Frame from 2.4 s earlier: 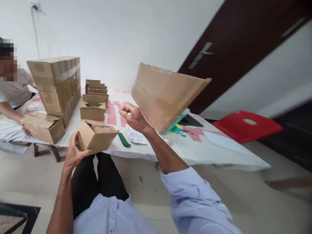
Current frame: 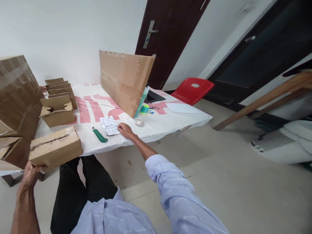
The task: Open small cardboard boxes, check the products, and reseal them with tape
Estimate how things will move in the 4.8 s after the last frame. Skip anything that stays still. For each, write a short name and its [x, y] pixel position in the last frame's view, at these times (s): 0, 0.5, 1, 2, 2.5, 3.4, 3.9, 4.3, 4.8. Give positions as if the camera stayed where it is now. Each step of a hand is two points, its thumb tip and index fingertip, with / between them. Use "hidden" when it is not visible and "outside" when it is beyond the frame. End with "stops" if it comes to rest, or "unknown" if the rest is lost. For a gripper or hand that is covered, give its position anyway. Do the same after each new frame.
small cardboard box: [56, 150] hidden hidden [62, 152] [61, 154] [61, 156] [64, 158] [63, 159] [61, 162]
right hand: [119, 129]/[118, 130] [119, 130]/[117, 131] [118, 132]/[117, 133] [84, 137]/[82, 133] [73, 141]/[69, 137] [73, 142]/[70, 139] [74, 143]/[74, 136] [76, 140]/[76, 138] [78, 149]/[75, 140]

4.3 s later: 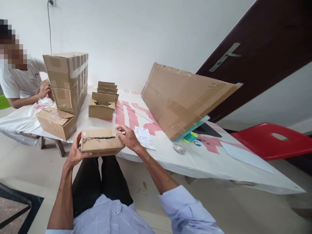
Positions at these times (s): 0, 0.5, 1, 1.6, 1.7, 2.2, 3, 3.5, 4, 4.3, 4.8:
green can: hidden hidden hidden hidden [103, 138] [102, 139] [101, 138] [101, 146] [100, 147] [101, 146] [100, 149]
left hand: [93, 153]/[82, 131] [92, 155]/[83, 141] [91, 152]/[87, 142] [93, 157]/[88, 138] [93, 157]/[87, 136] [92, 155]/[86, 134] [93, 154]/[85, 131] [93, 157]/[85, 131] [93, 159]/[85, 132] [93, 158]/[85, 132] [94, 163]/[85, 134]
right hand: [117, 131]/[116, 130] [117, 140]/[116, 131] [115, 146]/[116, 132] [130, 135]/[130, 132] [129, 138]/[131, 136] [132, 139]/[130, 137] [124, 131]/[121, 130] [109, 159]/[110, 162] [108, 154]/[108, 155] [114, 149]/[115, 147] [109, 152]/[99, 144]

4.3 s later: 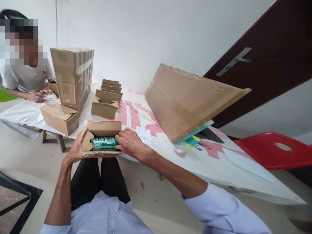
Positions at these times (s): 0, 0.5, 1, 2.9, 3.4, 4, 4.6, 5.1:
small cardboard box: [102, 140] [106, 144] [105, 145] [103, 131] stops
green can: [104, 144] [102, 147] [100, 148] [107, 169] [102, 179] [98, 172] [113, 159] [111, 132]
left hand: [95, 155]/[89, 129] [96, 159]/[88, 131] [95, 161]/[88, 132] [103, 162]/[98, 137] [101, 166]/[98, 151] [85, 159]/[84, 152] [96, 172]/[96, 149] [101, 137]/[101, 126]
right hand: [116, 148]/[117, 145] [110, 150]/[101, 142] [108, 152]/[100, 142] [113, 174]/[108, 150] [108, 182]/[105, 163] [106, 185]/[105, 164] [136, 149]/[127, 139] [118, 141]/[113, 127]

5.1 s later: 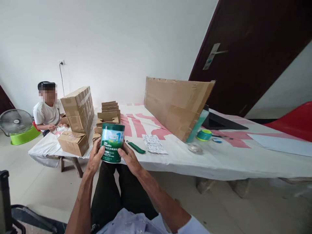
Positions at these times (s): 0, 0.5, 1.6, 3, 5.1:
small cardboard box: [98, 135] [98, 135] [98, 135] [98, 135] [111, 137]
green can: [112, 143] [112, 149] [113, 148] [113, 144] [78, 137]
left hand: [104, 148]/[104, 140] [107, 153]/[106, 146] [106, 152]/[105, 145] [103, 149]/[103, 140] [88, 148]/[78, 146]
right hand: [118, 148]/[114, 139] [119, 151]/[116, 143] [119, 150]/[116, 143] [122, 146]/[117, 138] [120, 141]/[117, 142]

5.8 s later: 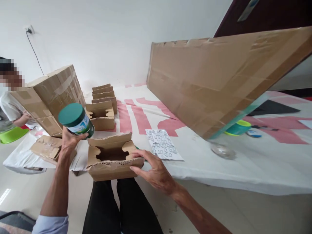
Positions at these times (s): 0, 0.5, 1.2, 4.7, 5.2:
small cardboard box: [113, 158] [114, 157] [111, 149] [97, 118] [97, 118]
green can: [77, 121] [90, 121] [105, 121] hidden hidden
small cardboard box: [50, 151] [50, 151] [50, 151] [100, 157] [109, 157]
right hand: [133, 164]/[130, 155] [133, 167]/[130, 158] [128, 157]/[126, 147] [136, 154]/[135, 150] [128, 153]/[127, 144]

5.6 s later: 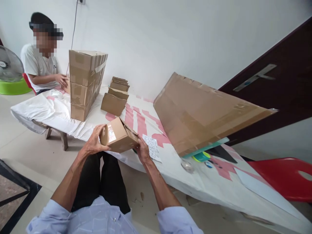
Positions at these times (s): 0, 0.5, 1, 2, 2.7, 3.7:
small cardboard box: [118, 135] [112, 135] [112, 136] [115, 135] [116, 135] [119, 135]
left hand: [109, 149]/[107, 125] [112, 148]/[109, 124] [111, 149]/[109, 125] [115, 149]/[112, 125] [116, 149]/[114, 126] [117, 150]/[115, 126]
right hand: [138, 139]/[135, 134] [113, 130]/[110, 132] [114, 132]/[112, 133] [119, 129]/[116, 132] [120, 131]/[117, 135] [124, 133]/[120, 136]

